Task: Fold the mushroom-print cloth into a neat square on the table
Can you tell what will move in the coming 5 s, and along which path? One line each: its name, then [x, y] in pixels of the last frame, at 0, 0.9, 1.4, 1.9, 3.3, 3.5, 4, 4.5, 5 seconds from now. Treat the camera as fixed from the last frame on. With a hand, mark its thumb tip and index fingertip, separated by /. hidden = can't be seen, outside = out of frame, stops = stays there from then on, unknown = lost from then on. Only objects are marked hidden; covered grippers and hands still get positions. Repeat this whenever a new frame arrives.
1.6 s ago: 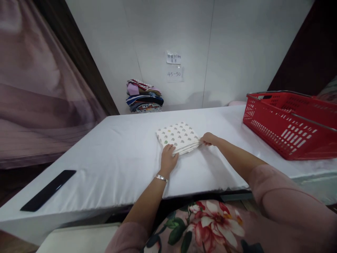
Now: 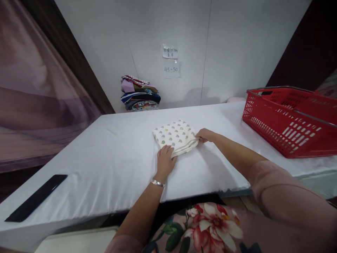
white mushroom-print cloth: [176, 136] [176, 136] [176, 136] [188, 144] [187, 143] [186, 143] [185, 145] [187, 143] [179, 142]
left hand: [175, 156]/[175, 149] [174, 156]/[174, 149] [169, 157]/[172, 149] [190, 159]/[192, 153] [175, 143]/[170, 137] [175, 143]/[170, 137] [175, 144]/[170, 137] [165, 139]/[161, 138] [159, 145]/[154, 144]
right hand: [194, 137]/[196, 137] [195, 140]/[198, 139] [194, 140]/[197, 139] [206, 133]/[207, 133] [184, 147]/[185, 140] [179, 136]/[180, 128] [182, 132]/[183, 126] [200, 133]/[204, 135] [193, 127]/[196, 125]

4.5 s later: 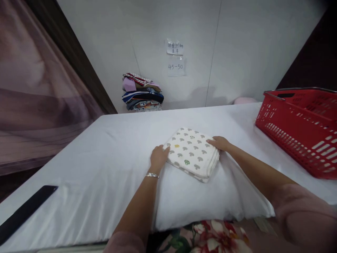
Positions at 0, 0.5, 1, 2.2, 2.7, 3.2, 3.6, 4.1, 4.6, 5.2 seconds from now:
white mushroom-print cloth: [192, 151] [183, 150] stops
left hand: [168, 147]/[163, 145] [161, 154]/[155, 152] [200, 171]/[198, 164] [201, 163]/[199, 160] [202, 162]/[200, 161] [203, 162]/[200, 160] [206, 157]/[200, 158] [201, 156]/[200, 156] [202, 153]/[200, 148] [204, 154]/[203, 150]
right hand: [207, 140]/[211, 142] [199, 133]/[202, 130] [211, 167]/[209, 165] [205, 173]/[203, 170] [205, 173]/[204, 175] [212, 164]/[210, 163] [207, 154]/[209, 159] [207, 153]/[208, 156] [206, 153]/[207, 156] [206, 152]/[205, 154]

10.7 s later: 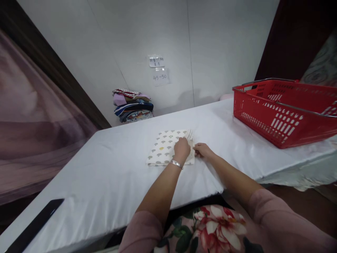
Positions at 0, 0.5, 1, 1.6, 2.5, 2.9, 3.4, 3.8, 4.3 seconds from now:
left hand: [187, 145]/[186, 143] [189, 147]/[189, 145] [194, 152]/[193, 149] [151, 168]/[152, 157] [148, 161]/[150, 154] [148, 163]/[149, 155] [190, 158]/[186, 158] [187, 156]/[186, 159] [186, 155]/[187, 155]
right hand: [192, 148]/[195, 148] [193, 148]/[195, 148] [190, 145]/[195, 149] [191, 147]/[193, 150] [185, 154]/[186, 153] [186, 156]/[190, 155] [192, 151]/[192, 152] stops

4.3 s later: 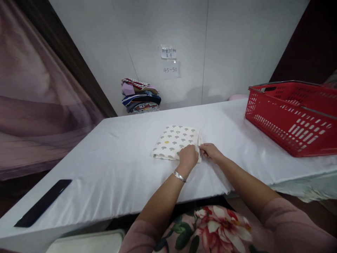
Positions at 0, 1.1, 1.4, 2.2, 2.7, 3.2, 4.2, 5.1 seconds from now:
left hand: [194, 151]/[194, 152] [194, 153]/[196, 154] [194, 154]/[196, 155] [179, 143]/[177, 139] [195, 149]/[193, 143] [196, 149]/[197, 143] [207, 158]/[204, 147] [201, 166]/[198, 152]
right hand: [199, 147]/[203, 150] [197, 145]/[200, 149] [196, 143]/[200, 147] [198, 146]/[202, 150] [196, 135]/[201, 139] [198, 135]/[203, 139] [200, 134]/[202, 133] [200, 131]/[200, 132]

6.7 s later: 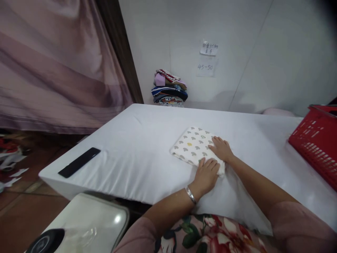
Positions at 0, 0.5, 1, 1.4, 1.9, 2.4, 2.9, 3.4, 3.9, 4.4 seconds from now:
left hand: [218, 174]/[221, 166] [187, 160]/[189, 151] [175, 150]/[178, 145] [172, 151]/[175, 146] [172, 153]/[174, 144] [193, 153]/[189, 145] [193, 153]/[189, 144] [193, 153]/[189, 144] [186, 145]/[185, 140] [200, 172]/[197, 160]
right hand: [210, 146]/[211, 139] [203, 166]/[201, 155] [204, 168]/[200, 156] [204, 169]/[199, 157] [203, 168]/[199, 157] [200, 167]/[198, 155] [189, 136]/[189, 130] [196, 133]/[199, 131] [210, 138]/[215, 141] [221, 148]/[222, 148]

